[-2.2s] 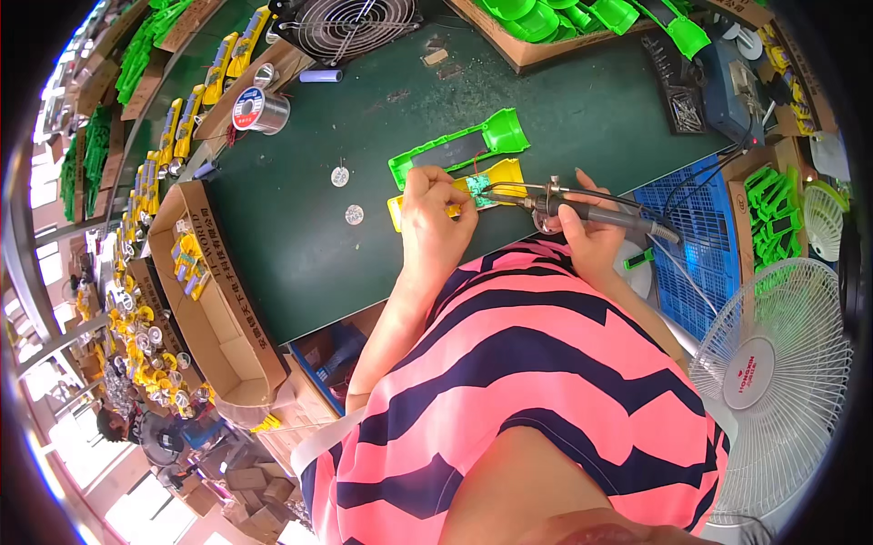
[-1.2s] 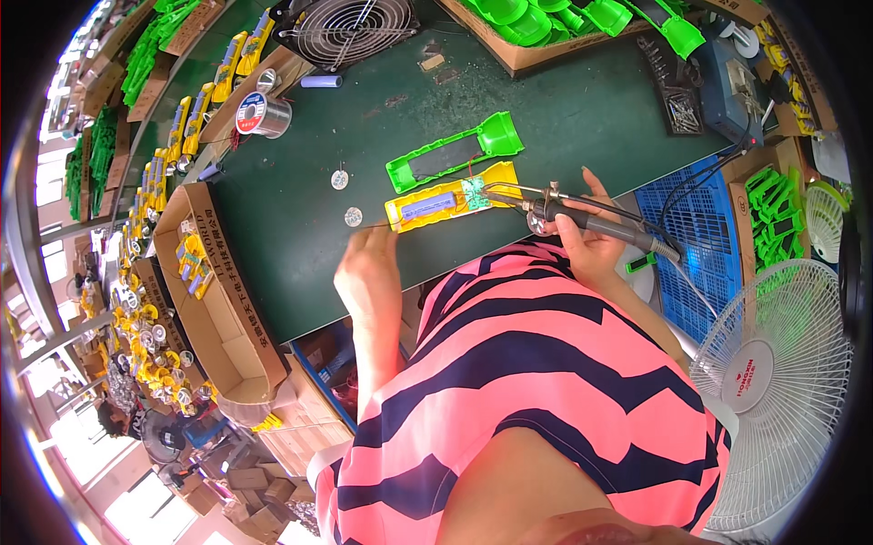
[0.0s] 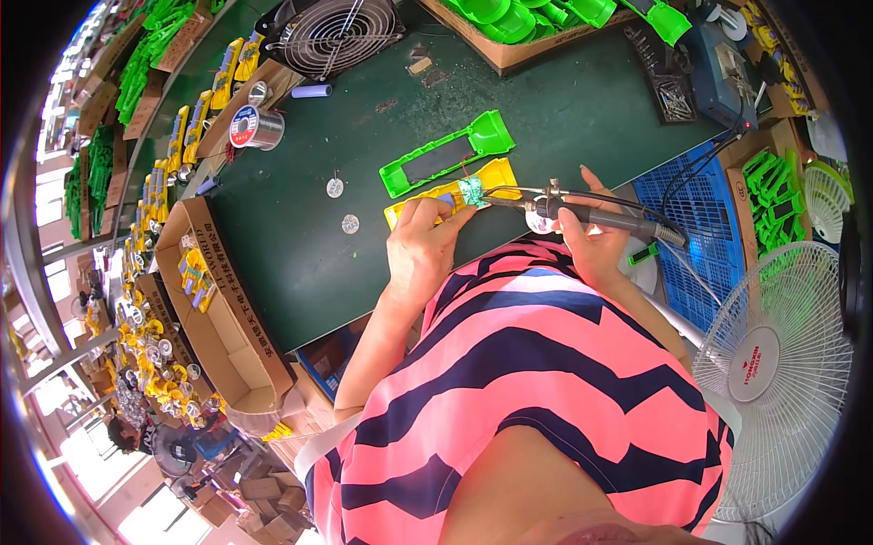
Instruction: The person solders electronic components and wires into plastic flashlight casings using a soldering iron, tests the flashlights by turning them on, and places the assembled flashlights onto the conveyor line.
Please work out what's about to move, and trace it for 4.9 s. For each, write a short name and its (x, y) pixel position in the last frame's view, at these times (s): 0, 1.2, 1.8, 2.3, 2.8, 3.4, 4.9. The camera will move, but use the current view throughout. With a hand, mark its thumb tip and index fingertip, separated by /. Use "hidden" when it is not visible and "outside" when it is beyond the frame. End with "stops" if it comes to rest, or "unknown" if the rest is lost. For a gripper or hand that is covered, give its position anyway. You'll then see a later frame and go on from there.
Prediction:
soldering iron: (584, 214) (637, 140) (639, 143) (639, 146) (641, 153) hidden (545, 159)
yellow flashlight casing with circuit: (453, 195) (453, 198) outside outside outside hidden hidden
green flashlight casing half: (447, 155) (438, 158) outside outside outside hidden hidden
yellow flashlight casing with circuit: hidden hidden hidden outside outside (420, 197) (448, 214)
left hand: (452, 230)/(470, 209) (384, 191)/(384, 169) outside outside outside (373, 203)/(370, 194) (433, 171)/(437, 166)
right hand: (557, 217)/(562, 202) (625, 142)/(629, 129) (627, 137)/(635, 126) (630, 147)/(643, 137) (626, 142)/(638, 131) unknown

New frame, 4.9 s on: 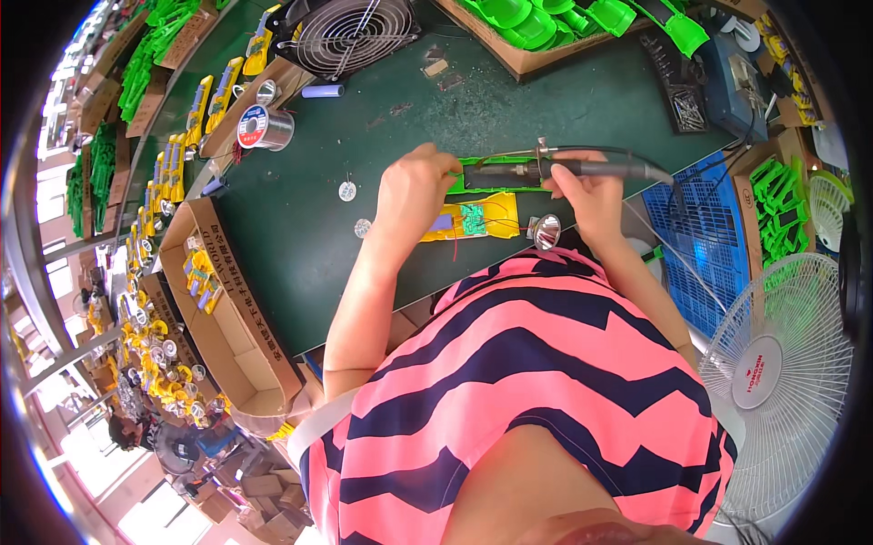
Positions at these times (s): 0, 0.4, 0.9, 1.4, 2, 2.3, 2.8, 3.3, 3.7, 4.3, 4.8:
soldering iron: (562, 168) (555, 164) (572, 163) (593, 178) (595, 175) (594, 172) (549, 172) (575, 150) (576, 153) (521, 202) (544, 165)
yellow flashlight casing with circuit: (464, 219) (464, 219) (464, 219) (464, 219) (464, 219) (453, 222) (454, 223) (455, 224) (455, 224) (458, 221) (470, 195)
green flashlight casing half: (502, 176) (499, 175) (505, 176) (508, 175) (508, 177) (509, 175) (465, 183) (469, 181) (469, 181) (466, 175) (467, 155)
left hand: (449, 177)/(453, 172) (452, 180)/(456, 176) (451, 179)/(456, 177) (449, 176)/(453, 176) (448, 174)/(456, 155) (484, 206)/(500, 184) (475, 188)/(477, 184) (470, 189)/(478, 181) (471, 188)/(476, 184) (470, 188)/(476, 178) (463, 237)/(475, 210)
right hand: (552, 173)/(556, 159) (544, 165)/(542, 158) (566, 166)/(566, 155) (568, 202)/(589, 160) (570, 200)/(585, 158) (570, 198)/(585, 156) (534, 195)/(531, 159) (556, 160)/(556, 148) (552, 167)/(554, 153) (511, 246)/(513, 182) (528, 203)/(528, 140)

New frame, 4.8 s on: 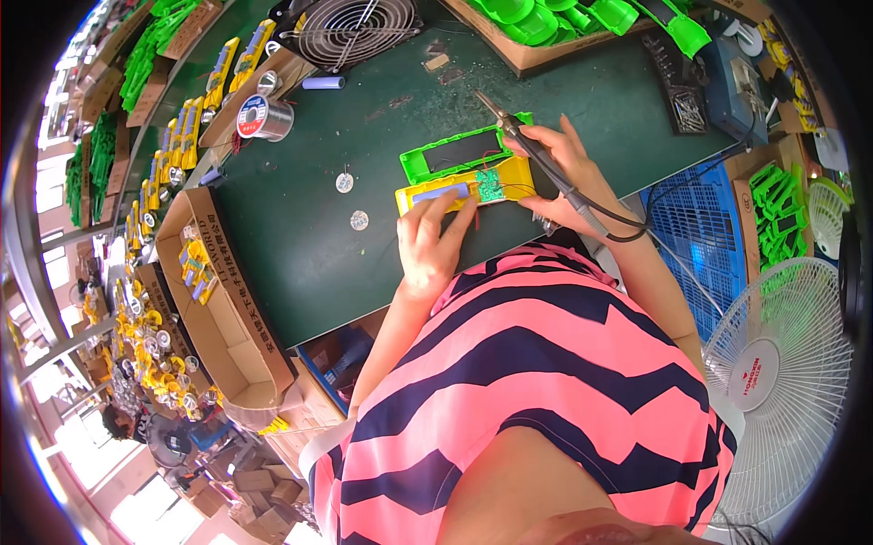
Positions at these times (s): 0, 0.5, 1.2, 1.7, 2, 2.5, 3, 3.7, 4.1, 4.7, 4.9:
soldering iron: (543, 161) (579, 193) (589, 216) (597, 210) (595, 213) (594, 220) (597, 219) (590, 217) (605, 185) (546, 142) (526, 130)
left hand: (459, 231)/(472, 204) (484, 199)/(479, 194) (473, 201)/(469, 198) (472, 196)/(466, 194) (472, 194)/(467, 189) (405, 223)/(398, 228) (472, 212)/(483, 199) (471, 217)/(485, 201) (472, 215)/(483, 200) (425, 169)/(428, 155) (422, 168)/(424, 160)
right hand: (526, 199)/(527, 135) (557, 197)/(564, 181) (566, 215)/(574, 199) (578, 212)/(583, 194) (577, 216)/(584, 199) (570, 219)/(577, 206) (576, 221)/(584, 203) (567, 217)/(574, 203) (589, 186)/(595, 170) unknown

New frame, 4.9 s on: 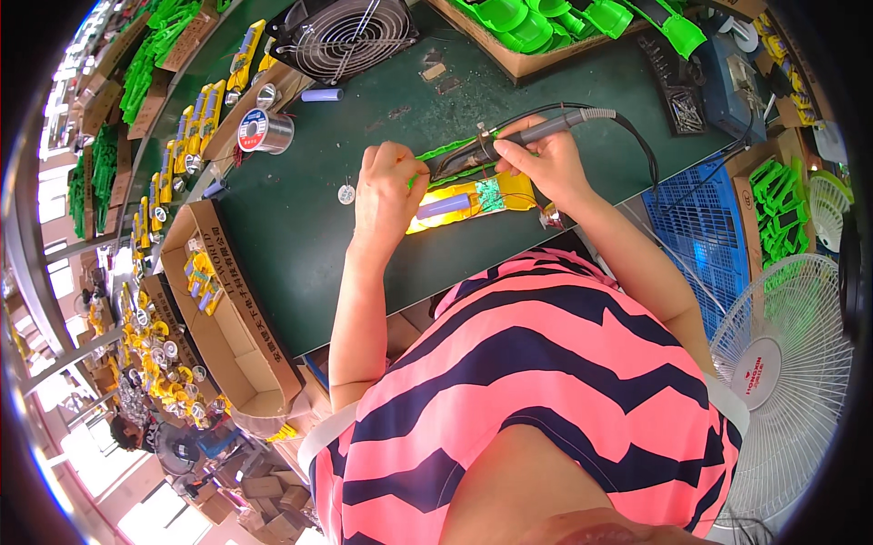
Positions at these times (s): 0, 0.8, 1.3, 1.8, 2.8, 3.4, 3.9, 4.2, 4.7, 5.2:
soldering iron: (524, 138) (542, 133) (625, 154) (524, 134) (673, 163) (687, 161) (524, 182) (527, 180) (524, 171) (625, 177)
left hand: (422, 178)/(423, 170) (423, 180)/(422, 172) (423, 177)/(422, 171) (428, 179)/(425, 170) (426, 179)/(424, 172) (427, 178)/(425, 171) (429, 181)/(426, 172) (427, 179)/(428, 172) (434, 252)/(400, 146) (445, 230)/(417, 153)
right hand: (498, 149)/(500, 142) (523, 141)/(524, 134) (615, 151)/(615, 140) (508, 140)/(509, 137) (670, 160)/(669, 151) (694, 178)/(687, 168) (510, 223)/(498, 164) (515, 213)/(508, 159) (514, 208)/(511, 156) (595, 190)/(606, 169)

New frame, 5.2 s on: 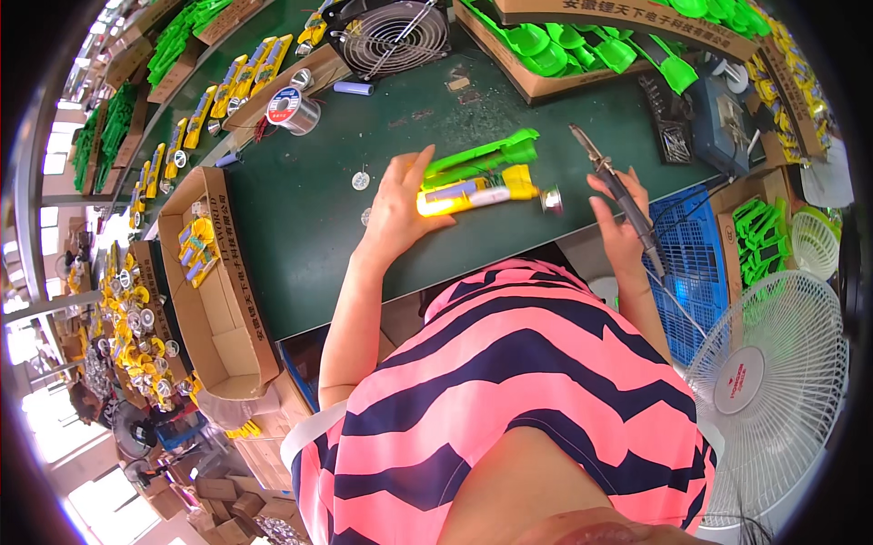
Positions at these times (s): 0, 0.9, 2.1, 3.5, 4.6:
yellow flashlight casing with circuit: (476, 192) outside outside outside hidden
green flashlight casing half: (480, 158) outside outside stops
yellow flashlight casing with circuit: hidden hidden outside (306, 30) hidden
left hand: (448, 228)/(435, 151) outside outside (313, 46)/(295, 38) (150, 239)/(132, 270)
right hand: (591, 201)/(602, 182) (616, 199)/(608, 175) (613, 204)/(612, 181) (622, 184)/(623, 163) (622, 177)/(624, 159)

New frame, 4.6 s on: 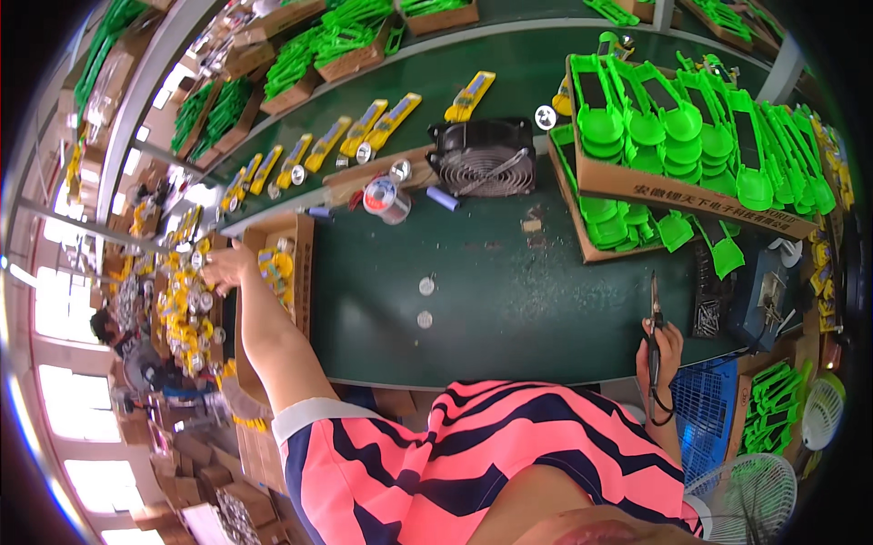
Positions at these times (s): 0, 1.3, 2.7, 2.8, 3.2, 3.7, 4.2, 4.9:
soldering iron: (653, 347) (792, 229) (581, 351) (581, 347) (564, 364) (572, 340) stops
yellow flashlight casing with circuit: hidden (365, 242) (489, 345) (490, 346) (493, 361) stops
green flashlight casing half: hidden (768, 169) (572, 308) (572, 308) (532, 338) (518, 337) stops
left hand: (233, 244)/(208, 261) (314, 230)/(311, 228) (514, 357)/(521, 351) (513, 354)/(521, 352) (466, 326)/(467, 316) (482, 330)/(485, 328) stops
right hand: (648, 339)/(654, 326) (787, 219)/(804, 201) (578, 354)/(579, 336) (581, 351)/(581, 332) (559, 364)/(554, 347) (559, 338)/(563, 330) (552, 333)/(553, 329) (555, 333)/(556, 329)

